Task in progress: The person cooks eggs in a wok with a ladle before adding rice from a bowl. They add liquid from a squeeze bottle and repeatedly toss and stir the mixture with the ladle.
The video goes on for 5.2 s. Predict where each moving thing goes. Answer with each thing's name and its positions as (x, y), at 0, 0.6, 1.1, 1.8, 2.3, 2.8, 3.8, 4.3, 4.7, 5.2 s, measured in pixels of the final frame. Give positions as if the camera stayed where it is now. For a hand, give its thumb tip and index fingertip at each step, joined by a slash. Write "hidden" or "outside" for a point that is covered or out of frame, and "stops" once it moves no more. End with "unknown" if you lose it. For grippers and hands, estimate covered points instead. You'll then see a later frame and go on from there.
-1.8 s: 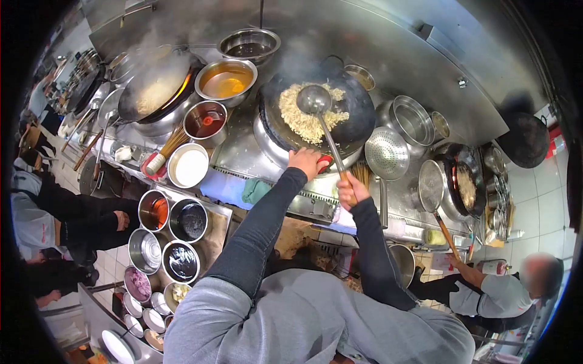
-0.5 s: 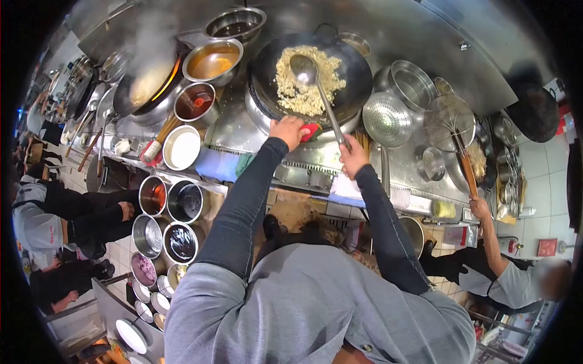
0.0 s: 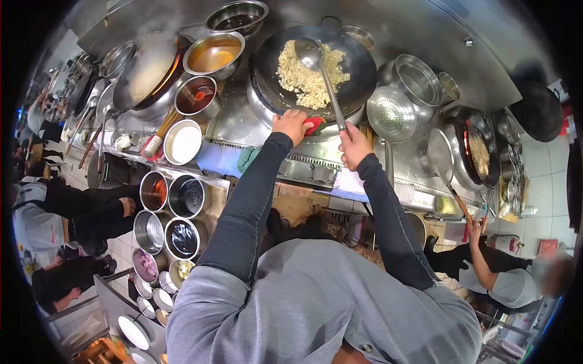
black wok: (314, 71) (315, 72) (314, 75) (313, 77) (310, 80) (309, 90) (314, 67) (314, 70) stops
long steel ladle with wooden grip: (329, 87) (328, 91) (311, 97) (341, 122) (349, 128) (374, 165) (334, 96) (329, 84) (353, 108) (333, 104)
red and orange cloth: (313, 124) (312, 124) (311, 125) (320, 129) (329, 135) (325, 160) (316, 125) stops
left hand: (311, 123)/(304, 120) (311, 125)/(302, 121) (309, 124)/(303, 119) (320, 126)/(310, 127) (333, 140)/(320, 142) (332, 154)/(319, 156) (319, 125)/(311, 120) (312, 128)/(302, 127) (316, 124)/(307, 121) (315, 123)/(307, 121)
right hand: (342, 133)/(342, 125) (345, 133)/(342, 129) (340, 147)/(338, 124) (370, 177)/(373, 153) (397, 180)/(390, 156) (433, 221)/(424, 193) (350, 147)/(355, 129) (342, 129)/(348, 118) (366, 164)/(373, 148) (346, 162)/(348, 149)

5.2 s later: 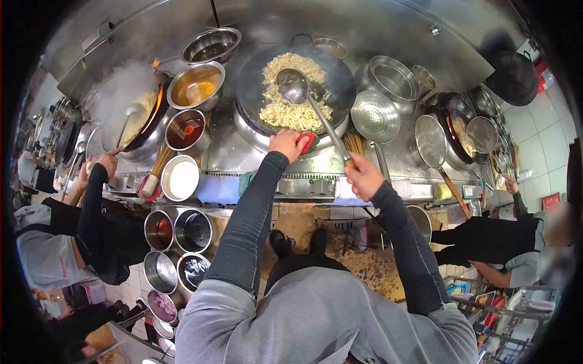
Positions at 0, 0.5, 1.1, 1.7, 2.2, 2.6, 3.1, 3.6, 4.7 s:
black wok: (296, 90) (295, 93) (296, 118) (299, 106) (295, 91) (296, 93) (296, 93) (296, 93) (299, 98)
long steel ladle with wooden grip: (322, 118) (359, 141) (332, 128) (331, 115) (334, 137) (349, 92) (340, 135) (320, 117) (350, 145)
red and orange cloth: (306, 142) (311, 142) (331, 192) (328, 173) (305, 142) (303, 186) (309, 194) stops
green cloth: (234, 188) (234, 188) (234, 188) (234, 188) (234, 188) (234, 188) (265, 178) (326, 136) (311, 145)
left hand: (307, 139)/(298, 138) (317, 146)/(307, 148) (332, 180)/(321, 181) (329, 174)/(320, 175) (309, 139)/(302, 138) (305, 198)/(303, 189) (257, 188)/(247, 169) (293, 127)/(302, 137) (306, 149)/(310, 153)
right hand: (344, 171)/(343, 158) (415, 208)/(408, 179) (376, 178)/(370, 153) (373, 165)/(367, 148) (349, 201)/(356, 199) (365, 141)/(361, 131) (390, 171)/(382, 150) (349, 153)/(349, 142) (402, 185)/(387, 160)

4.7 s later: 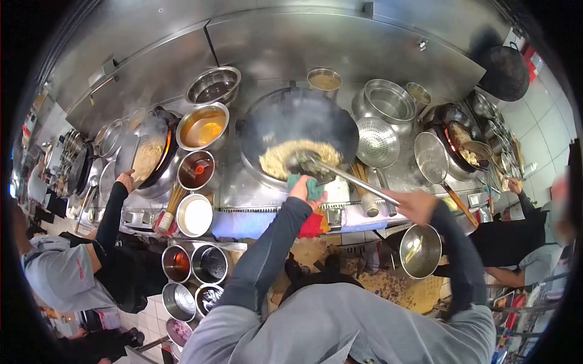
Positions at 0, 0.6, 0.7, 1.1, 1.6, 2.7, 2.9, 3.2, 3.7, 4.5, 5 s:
black wok: (299, 135) (304, 162) (300, 143) (301, 138) (324, 171) (303, 134) (305, 141) (312, 148) (309, 138) (305, 147) (310, 144)
long steel ladle with wooden grip: (348, 177) (369, 203) (348, 177) (346, 157) (375, 211) (351, 173) (368, 180) (363, 177) (372, 175) (333, 202) (341, 200)
green cloth: (307, 187) (314, 214) (307, 191) (307, 193) (325, 226) (314, 184) (315, 195) (317, 213) (323, 190) (317, 213) (315, 210)
left hand: (309, 183)/(313, 187) (313, 197)/(319, 200) (311, 184)/(316, 188) (310, 184)/(314, 188) (327, 207)/(330, 209) (313, 176)/(320, 178) (315, 187)/(319, 191) (316, 204)/(318, 203) (320, 180)/(325, 184) (316, 205)/(317, 207) (312, 199)/(313, 203)
right hand: (400, 210)/(384, 188) (428, 232)/(411, 209) (400, 210)/(383, 190) (373, 205)/(373, 187) (399, 220)/(387, 224) (372, 181)/(361, 184) (394, 194)/(386, 197) (387, 184)/(378, 188) (396, 184)/(388, 188) (351, 234)/(339, 238) (336, 259)/(341, 261)

